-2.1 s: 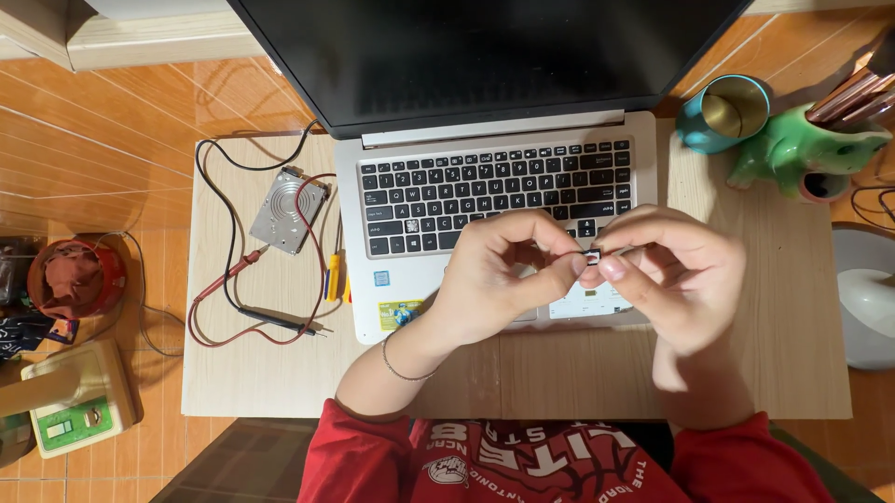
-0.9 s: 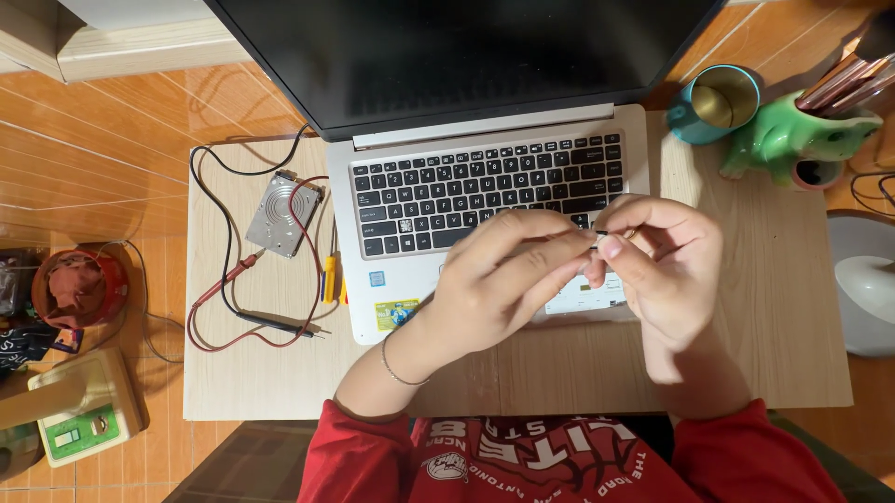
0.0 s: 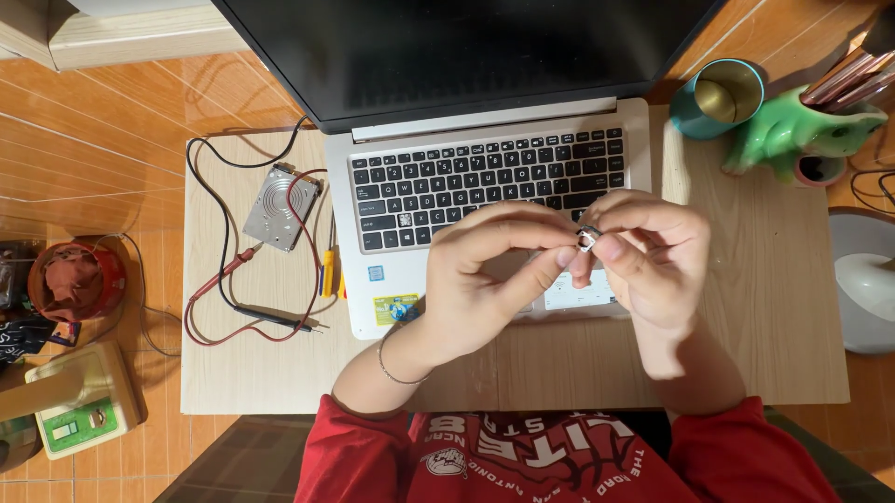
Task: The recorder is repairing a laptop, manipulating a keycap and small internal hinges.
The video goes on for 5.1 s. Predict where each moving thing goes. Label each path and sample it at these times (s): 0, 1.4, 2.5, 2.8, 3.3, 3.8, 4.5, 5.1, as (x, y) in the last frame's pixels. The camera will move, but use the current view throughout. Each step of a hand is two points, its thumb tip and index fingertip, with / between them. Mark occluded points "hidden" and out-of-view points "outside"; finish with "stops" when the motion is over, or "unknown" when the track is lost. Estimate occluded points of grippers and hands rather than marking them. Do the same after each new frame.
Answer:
small black keycap: (587, 235) (576, 248) (586, 267) (579, 262) (576, 241) (585, 234) (569, 221) (571, 231)
tiny white key hinge: (586, 240) (573, 251) hidden hidden (576, 246) hidden hidden (567, 237)
left hand: (565, 259)/(568, 240) (556, 258)/(532, 249) (567, 275)/(575, 252) (560, 262)/(564, 243) (558, 251)/(565, 233) (552, 252)/(570, 230) (548, 240)/(559, 224) (555, 248)/(560, 236)
right hand: (606, 247)/(597, 233) (582, 259)/(585, 243) (610, 267)/(591, 260) (603, 265)/(585, 264) (583, 254)/(585, 241) (602, 237)/(591, 229) (574, 237)/(571, 224) (582, 240)/(583, 228)

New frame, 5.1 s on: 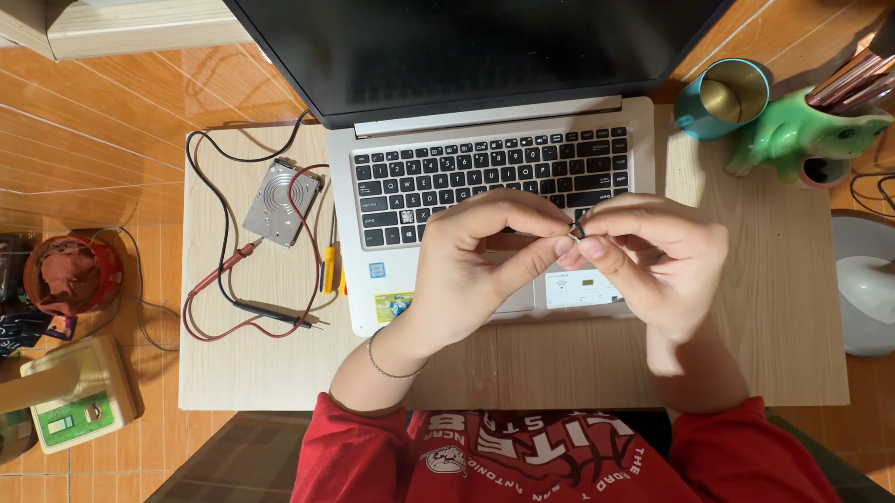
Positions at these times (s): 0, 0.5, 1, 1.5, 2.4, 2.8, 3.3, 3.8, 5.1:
small black keycap: (578, 229) (577, 242) (580, 243) (574, 240) (592, 252) (608, 251) (604, 255) (601, 254) (578, 272)
tiny white key hinge: (573, 235) hidden hidden hidden (592, 255) (608, 252) (604, 257) (600, 257) (578, 276)
left hand: (561, 246)/(567, 233) (561, 253)/(554, 238) (566, 256)/(575, 241) (566, 252)/(565, 240) (571, 261)/(579, 253) (579, 262)/(587, 245) (575, 270)/(592, 255) (575, 267)/(587, 255) (559, 281)/(549, 275)
right hand: (588, 239)/(589, 226) (586, 251)/(586, 241) (579, 258)/(589, 244) (578, 254)/(587, 240) (592, 258)/(609, 263) (606, 254)/(623, 257) (614, 261)/(623, 266) (607, 258)/(617, 266) (587, 284)/(597, 276)

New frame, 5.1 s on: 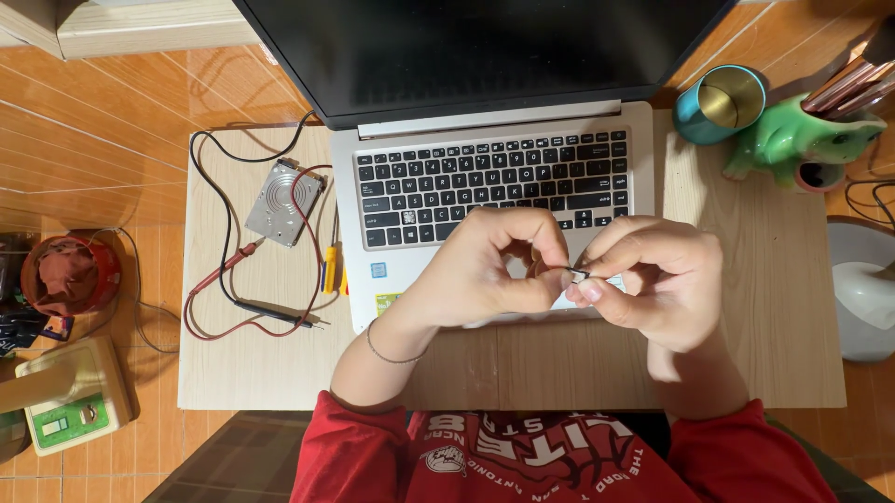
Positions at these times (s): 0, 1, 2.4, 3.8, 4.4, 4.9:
small black keycap: (578, 272) (587, 249) (587, 257) (582, 266) (601, 261) (587, 261)
tiny white key hinge: (578, 277) hidden hidden hidden (601, 262) (586, 265)
left hand: (559, 281)/(550, 276) (582, 263)/(561, 258) (577, 273)/(561, 268) (573, 281)/(555, 276) (573, 264)/(586, 256) (575, 270)/(560, 268)
right hand: (587, 285)/(597, 277) (584, 253)/(604, 248) (592, 270)/(604, 262) (594, 279)/(601, 269) (611, 265)/(621, 265) (592, 275)/(605, 268)

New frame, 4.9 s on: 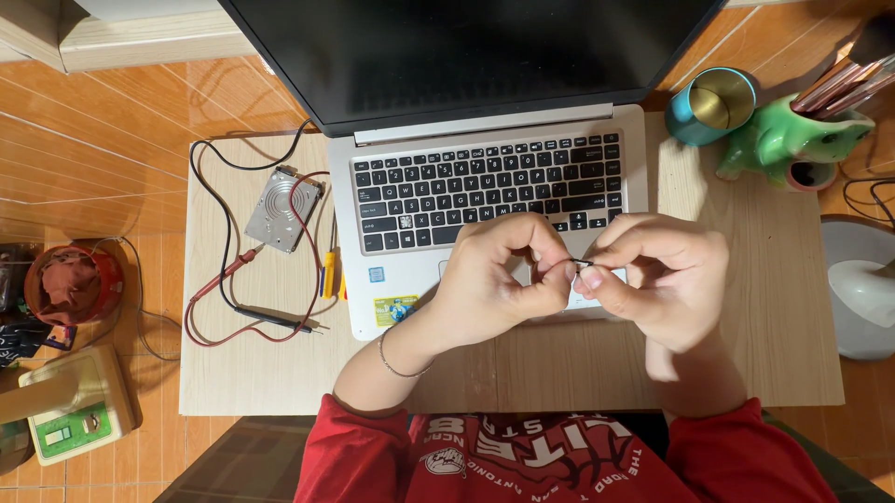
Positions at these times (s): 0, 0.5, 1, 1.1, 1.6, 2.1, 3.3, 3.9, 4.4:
left hand: (570, 272)/(555, 270) (569, 266)/(573, 258) (565, 274)/(566, 271) (562, 274)/(567, 271) (558, 277)/(561, 274) (558, 277)/(547, 274) (572, 265)/(566, 260) (571, 276)/(570, 273) (568, 247)/(585, 253)
right hand: (588, 277)/(600, 269) (599, 268)/(611, 262) (593, 280)/(605, 268) (594, 281)/(605, 271) (592, 285)/(603, 278) (584, 284)/(595, 271) (596, 254)/(612, 256) (603, 271)/(606, 276) (597, 255)/(601, 255)

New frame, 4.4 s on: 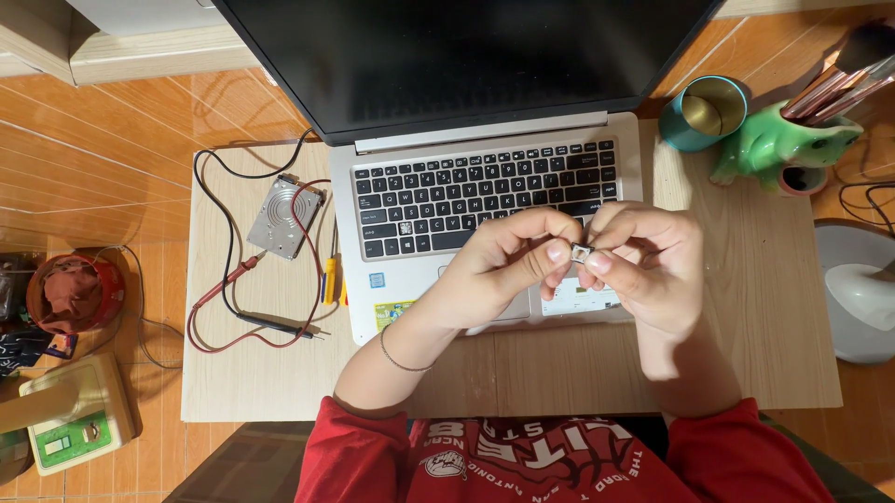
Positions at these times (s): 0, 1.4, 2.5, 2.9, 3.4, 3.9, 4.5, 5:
small black keycap: (580, 251) (576, 243) (568, 244) (565, 242) (580, 243) (577, 251) (575, 259) (593, 261)
tiny white key hinge: (580, 253) (574, 249) hidden hidden hidden (561, 267) (563, 262) (551, 253)
left hand: (563, 249)/(579, 256) (551, 267)/(566, 241) (554, 260)/(556, 242) (550, 254)/(548, 239) (549, 275)/(551, 272) (545, 275)/(551, 263) (547, 273)/(550, 264) (531, 262)/(542, 251)
right hand: (592, 258)/(596, 258) (584, 253)/(585, 251) (577, 249)/(575, 243) (573, 248)/(572, 241) (598, 253)/(585, 245) (589, 258)/(585, 254) (585, 267)/(583, 260) (615, 262)/(596, 263)

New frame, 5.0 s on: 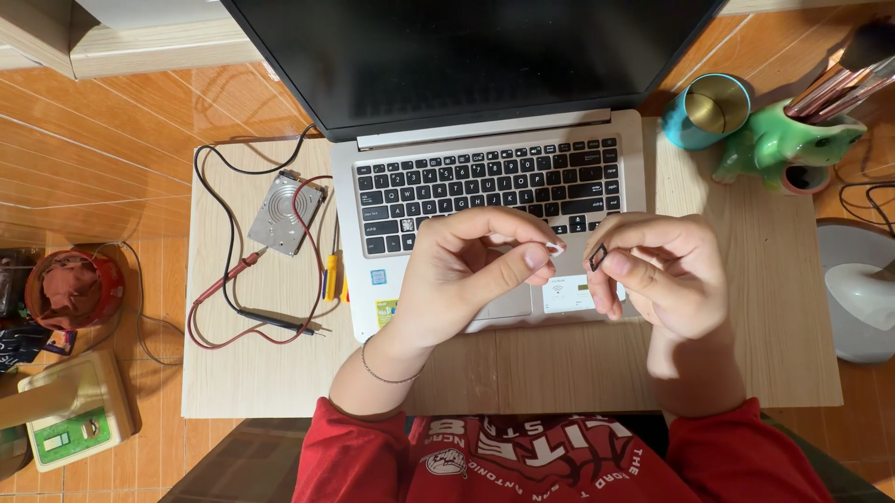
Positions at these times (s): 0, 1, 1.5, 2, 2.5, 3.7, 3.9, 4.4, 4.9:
small black keycap: (597, 257) (573, 246) (568, 238) (572, 231) (577, 244) (563, 222) (575, 227) (577, 239) (566, 233)
tiny white key hinge: (555, 249) (569, 247) (567, 241) (571, 234) (577, 246) (575, 232) (575, 230) (577, 241) (566, 236)
left hand: (535, 258)/(546, 246) (554, 258)/(564, 244) (554, 251)/(553, 243) (561, 241)/(562, 228) (555, 250)/(564, 239) (555, 226)/(541, 223) (559, 234)/(555, 227) (557, 249)/(567, 234) (551, 245)/(551, 234)
right hand: (619, 258)/(600, 259) (580, 254)/(587, 245) (579, 249)/(584, 225) (582, 237)/(580, 236) (598, 242)/(585, 246) (572, 225)/(578, 217) (586, 226)/(589, 225) (593, 237)/(591, 235) (578, 238)/(583, 233)

